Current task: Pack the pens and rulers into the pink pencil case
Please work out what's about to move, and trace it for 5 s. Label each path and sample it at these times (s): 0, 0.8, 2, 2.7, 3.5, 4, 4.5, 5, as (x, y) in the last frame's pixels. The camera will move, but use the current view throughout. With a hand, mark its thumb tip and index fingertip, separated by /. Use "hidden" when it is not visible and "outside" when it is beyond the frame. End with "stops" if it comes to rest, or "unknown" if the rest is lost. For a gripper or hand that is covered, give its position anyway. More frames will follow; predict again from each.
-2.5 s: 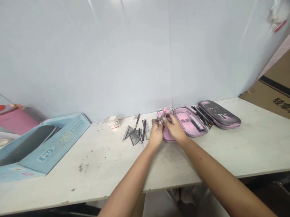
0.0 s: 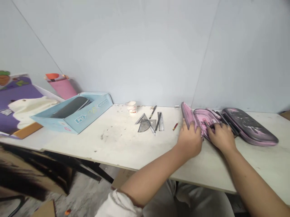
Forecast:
short red pencil: (175, 127) (175, 131) (184, 114) (195, 113) (188, 118) (184, 122) (185, 122) (187, 125)
white pencil sharpener: (177, 107) (177, 107) (177, 107) (177, 111) (177, 118) (175, 119) (178, 121) (182, 124)
left hand: (202, 139)/(200, 128) (177, 132)/(177, 124) (174, 119)/(175, 123) (174, 105)/(174, 104) (179, 121)/(178, 118) (179, 122)/(176, 119) (181, 125)/(181, 121) (181, 128)/(185, 125)
right hand: (209, 127)/(213, 126) (179, 123)/(182, 123) (182, 117)/(180, 117) (194, 115)/(192, 116) (190, 122)/(187, 119) (187, 124)/(184, 123) (187, 125)/(186, 123) (185, 124)/(188, 133)

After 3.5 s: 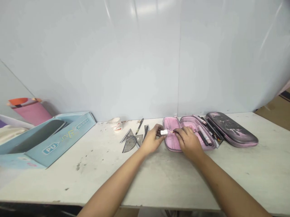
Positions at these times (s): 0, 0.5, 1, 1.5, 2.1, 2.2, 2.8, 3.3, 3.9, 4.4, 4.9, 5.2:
short red pencil: (174, 131) (170, 136) (172, 137) (173, 141) (168, 137) (167, 139) (166, 138) (164, 136) (167, 139) (171, 133) stops
white pencil sharpener: (164, 132) (162, 134) (165, 136) (169, 139) (163, 137) (163, 138) (162, 137) (160, 136) (162, 136) (164, 137) stops
left hand: (165, 136)/(165, 132) (165, 138)/(163, 134) (168, 140)/(168, 136) (167, 144)/(172, 140) (166, 141)/(165, 136) (166, 143)/(166, 138) (165, 142)/(165, 138) (164, 140)/(163, 137) (164, 139)/(164, 136) (168, 140)/(170, 132) stops
right hand: (177, 135)/(174, 132) (174, 138)/(172, 136) (174, 139)/(173, 137) (171, 139)/(177, 148) (170, 139)/(173, 143) (166, 138)/(172, 146) (166, 138)/(170, 145) (164, 137)/(166, 144) (166, 135)/(170, 143) (170, 136)/(170, 133) (171, 138)/(168, 127) (172, 138)/(169, 127)

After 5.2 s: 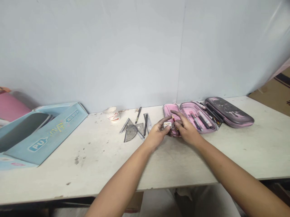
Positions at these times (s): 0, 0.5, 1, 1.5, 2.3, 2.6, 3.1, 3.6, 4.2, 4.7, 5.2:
pink pencil case: (190, 119) (190, 119) (190, 119) (190, 119) (190, 119) (190, 119) (190, 119) (182, 119) (166, 124) stops
short red pencil: (174, 120) (173, 118) (183, 121) (191, 123) stops
white pencil sharpener: (167, 125) (158, 123) (123, 130) (79, 110) (91, 107) (110, 108) (202, 86) (185, 109) stops
left hand: (174, 126)/(173, 117) (165, 124)/(165, 121) (133, 129)/(134, 126) (87, 110)/(90, 111) (98, 108)/(102, 107) (117, 110)/(120, 108) (192, 99)/(188, 93) (182, 113)/(181, 107) (174, 115)/(174, 111) (196, 120)/(194, 117) (198, 121)/(196, 118)
right hand: (175, 123)/(171, 113) (173, 122)/(171, 119) (188, 115)/(195, 116) (112, 117)/(112, 113) (119, 116)/(119, 114) (123, 112)/(122, 107) (197, 94)/(196, 90) (187, 107)/(186, 104) (198, 105)/(197, 104) (197, 109)/(197, 108) (198, 110)/(200, 109)

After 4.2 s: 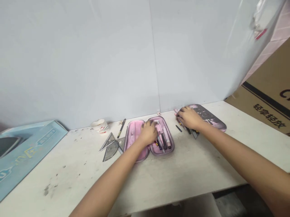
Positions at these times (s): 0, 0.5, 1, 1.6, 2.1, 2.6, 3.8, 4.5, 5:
pink pencil case: (149, 138) (147, 137) (147, 137) (150, 138) (167, 136) (168, 139) stops
black pen: (118, 151) (118, 151) (118, 151) (118, 151) (118, 151) hidden (144, 138) (143, 138) (144, 142)
left hand: (156, 128)/(157, 123) (177, 131)/(176, 127) (179, 132)/(178, 128) (150, 137)/(151, 132) (166, 143)/(165, 139) (135, 138)/(134, 135) (140, 144)/(141, 142) (137, 145)/(139, 135) (137, 145)/(139, 144)
right hand: (178, 116)/(178, 115) (178, 120)/(179, 118) (179, 120)/(182, 119) (167, 130)/(169, 129) (183, 128)/(182, 126) (159, 128)/(161, 126) (153, 138)/(153, 136) (152, 138)/(151, 135) (153, 139)/(150, 137)

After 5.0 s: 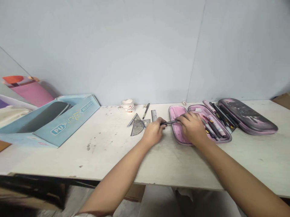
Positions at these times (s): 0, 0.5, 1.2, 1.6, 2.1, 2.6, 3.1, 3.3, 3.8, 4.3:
black pen: (171, 122) (184, 116) (202, 126) (202, 126) hidden hidden hidden hidden hidden hidden
black pen with pale band: (146, 111) (146, 111) (145, 110) (165, 102) (197, 117) hidden hidden hidden hidden hidden
gray translucent set square: (146, 124) (146, 124) (146, 124) (146, 124) (146, 124) (146, 124) (146, 124) (144, 127) (143, 127) (166, 111)
left hand: (163, 125)/(165, 124) (173, 119)/(176, 113) (143, 116)/(140, 113) (160, 108)/(164, 113) (202, 123)/(200, 125) (191, 124)/(189, 123) (140, 127)/(142, 124) (136, 129)/(137, 127) (142, 134)/(143, 131) (167, 123)/(166, 111)
right hand: (181, 121)/(176, 120) (189, 120)/(190, 119) (170, 118)/(172, 117) (166, 109)/(166, 113) (204, 118)/(203, 121) (198, 120)/(199, 121) (152, 124)/(153, 124) (146, 120)/(146, 122) (144, 121)/(145, 119) (170, 114)/(171, 101)

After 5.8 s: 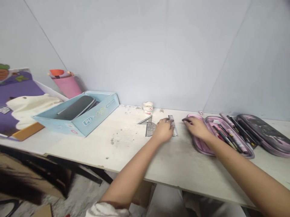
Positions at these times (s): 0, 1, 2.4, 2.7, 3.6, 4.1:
clear straight ruler: (173, 125) (189, 123) (201, 139) stops
gray translucent protractor: (150, 129) (150, 129) (161, 129) (179, 127) (193, 134) (203, 138)
narrow gray set square: (146, 121) (146, 121) (146, 121) (146, 121) (151, 120) (154, 123)
left hand: (173, 126)/(173, 121) (190, 137)/(191, 125) (166, 138)/(162, 126) (184, 138)/(181, 122) (154, 122)/(153, 118) (150, 127)/(151, 123)
right hand: (184, 121)/(182, 121) (192, 125)/(190, 116) (159, 125)/(158, 124) (183, 123)/(181, 114) (182, 122)/(175, 121) (157, 125)/(154, 124)

